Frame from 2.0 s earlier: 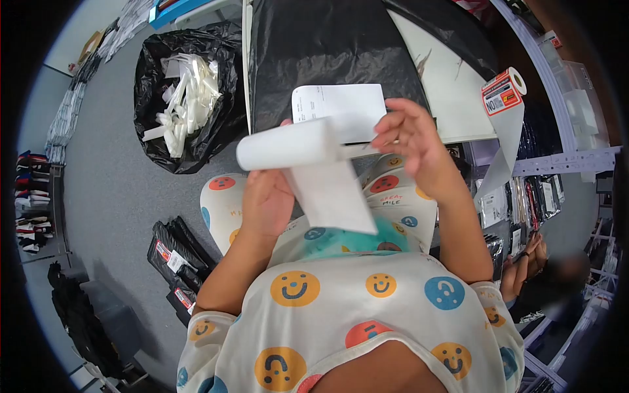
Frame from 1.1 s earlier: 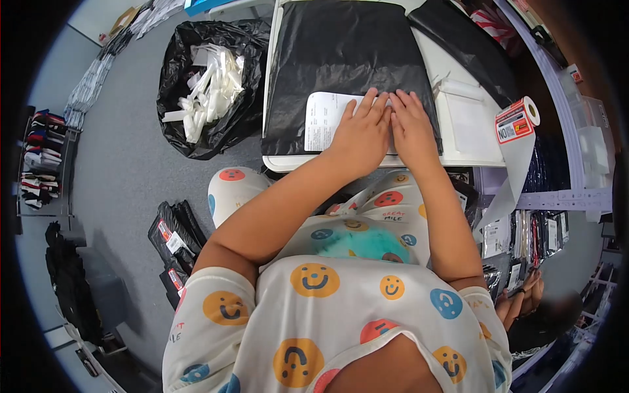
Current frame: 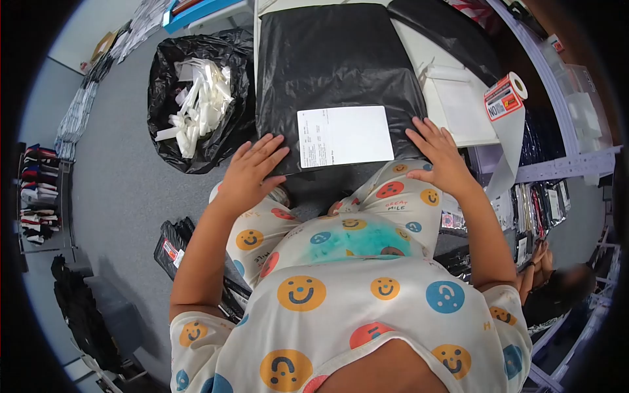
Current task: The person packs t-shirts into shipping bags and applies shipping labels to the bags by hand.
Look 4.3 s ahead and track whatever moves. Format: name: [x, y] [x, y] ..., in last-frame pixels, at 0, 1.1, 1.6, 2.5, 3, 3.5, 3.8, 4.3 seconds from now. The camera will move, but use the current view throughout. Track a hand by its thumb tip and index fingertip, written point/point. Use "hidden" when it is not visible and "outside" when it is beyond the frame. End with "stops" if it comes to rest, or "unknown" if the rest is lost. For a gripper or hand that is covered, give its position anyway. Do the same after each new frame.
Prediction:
black plastic shipping bag: [336, 79] [341, 77] [339, 70] [339, 74] [338, 78] [341, 99] [341, 95] [340, 86]
left hand: [281, 180]/[287, 149] [266, 135]/[261, 133] [328, 137]/[335, 109] [332, 146]/[335, 120] [302, 163]/[296, 127] [263, 178]/[278, 166] [254, 172]/[268, 160] [254, 121]/[252, 120]
right hand: [412, 168]/[409, 132] [418, 113]/[420, 98] [366, 128]/[359, 108] [365, 136]/[360, 115] [396, 145]/[399, 112] [437, 167]/[417, 150] [439, 160]/[425, 149] [431, 110]/[432, 111]

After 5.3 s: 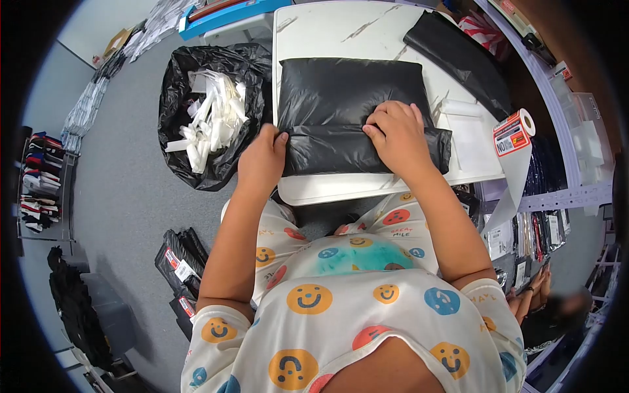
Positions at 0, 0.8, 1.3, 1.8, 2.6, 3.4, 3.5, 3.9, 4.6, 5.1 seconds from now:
black plastic shipping bag: [352, 113] [355, 107] [358, 108] [355, 123] [350, 128] [353, 131] [353, 132] [353, 133] [353, 132] [356, 146]
left hand: [285, 133]/[277, 131] [349, 118]/[346, 90] [345, 130]/[343, 107] [348, 187]/[334, 183] [354, 189]/[356, 180] [357, 183]/[356, 180] [357, 182]/[356, 180] [355, 180]/[355, 178] [354, 177]/[354, 175] [355, 101]/[354, 75]
right hand: [369, 129]/[372, 124] [368, 125]/[371, 92] [376, 136]/[381, 110] [384, 168]/[386, 159] [371, 186]/[368, 175] [368, 184]/[369, 178] [368, 184]/[369, 178] [364, 181]/[368, 178] [372, 182]/[375, 179] [363, 102]/[364, 79]

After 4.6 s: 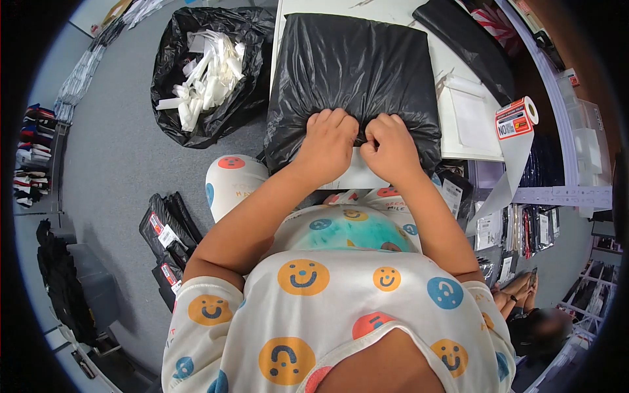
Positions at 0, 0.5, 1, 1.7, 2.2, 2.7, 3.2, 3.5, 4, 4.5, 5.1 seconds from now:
black plastic shipping bag: [355, 88] [356, 103] [357, 98] [358, 97] [365, 104] [361, 76] [359, 73] [361, 65] stops
left hand: [352, 134]/[352, 132] [360, 57]/[361, 32] [357, 52]/[356, 31] [281, 135]/[305, 117] [315, 108]/[329, 80] [324, 68]/[336, 49] [259, 152]/[271, 137] [263, 120]/[265, 120] [272, 104]/[271, 81] [330, 118]/[334, 94] [375, 9]/outside
right hand: [370, 142]/[374, 139] [368, 59]/[371, 37] [364, 49]/[365, 32] [443, 133]/[438, 111] [417, 108]/[418, 86] [404, 64]/[404, 45] [435, 165]/[436, 140] [440, 132]/[443, 118] [387, 118]/[383, 95] [376, 124]/[375, 104] [375, 126]/[373, 105]

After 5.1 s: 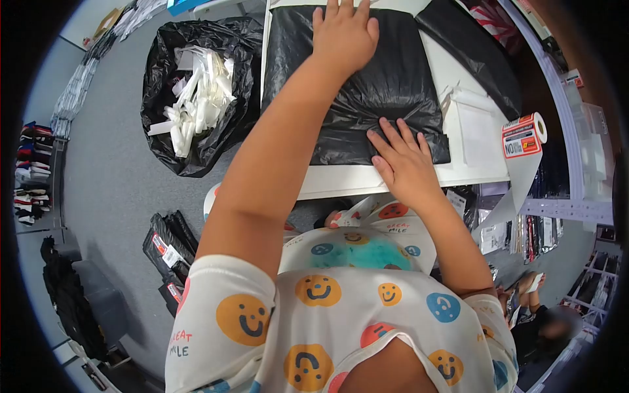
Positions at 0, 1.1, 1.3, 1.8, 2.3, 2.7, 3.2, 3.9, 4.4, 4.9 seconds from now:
black plastic shipping bag: [359, 88] [359, 87] [358, 88] [357, 90] [358, 95] [353, 85] [348, 91] [346, 96] [352, 76] [355, 107]
left hand: [373, 23]/outside [355, 17]/[344, 5] stops
right hand: [377, 160]/[374, 135] [370, 22]/[378, 13] [369, 22]/[377, 13] [369, 24]/[375, 17] [369, 24]/[375, 18] [365, 18]/[372, 11] [361, 16]/[371, 9] [362, 19]/[371, 11] [384, 143]/[375, 113] [423, 199]/[414, 177]

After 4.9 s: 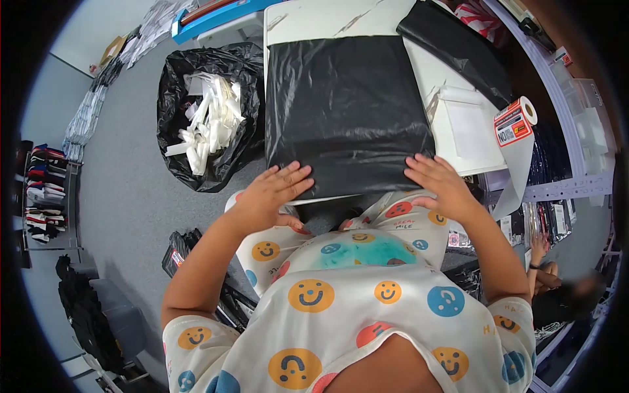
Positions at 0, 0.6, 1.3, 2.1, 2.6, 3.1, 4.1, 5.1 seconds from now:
black plastic shipping bag: [348, 116] [348, 107] [347, 103] [343, 97] [344, 94] [342, 94] [345, 102] [348, 101]
left hand: [296, 217]/[309, 180] [265, 174]/[268, 166] [265, 121]/[265, 128] [270, 109]/[261, 126] [325, 100]/[324, 75] unknown
right hand: [420, 193]/[409, 173] [440, 165]/[438, 160] [435, 105]/[437, 111] [398, 98]/[400, 80] [354, 103]/[355, 82] [347, 123]/[350, 87] [375, 102]/[380, 77] [469, 179]/[472, 157]

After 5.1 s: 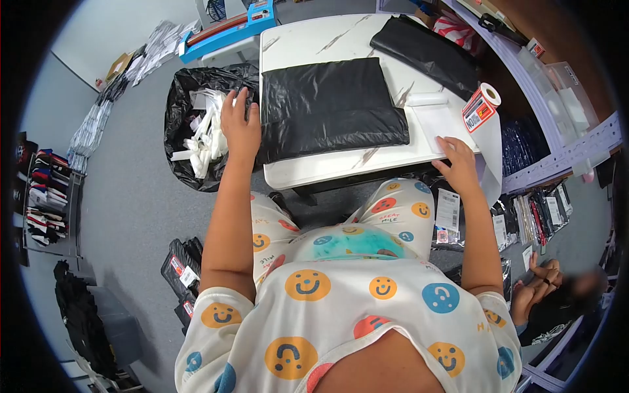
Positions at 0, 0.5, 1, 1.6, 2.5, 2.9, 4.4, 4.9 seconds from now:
white barcode shipping label: [440, 130] [464, 134] [317, 194] [300, 204] [301, 115] [298, 116] [309, 116] [309, 116]
curled white label backing paper: [427, 99] [484, 96] [340, 143] [304, 180] [229, 155] [206, 148] hidden hidden
left hand: [254, 107]/[246, 91] [325, 161]/[321, 124] [334, 174]/[329, 151] [309, 195]/[305, 182] [222, 95]/[209, 81] [316, 119]/[311, 98] [473, 129]/[467, 112] [473, 125]/[470, 118]
right hand: [441, 163]/[440, 142] [480, 157]/[477, 141] [387, 181]/[404, 144] [337, 183]/[341, 175] [333, 110]/[339, 110] [333, 112]/[340, 112] [478, 128]/[475, 124] [473, 130]/[469, 125]

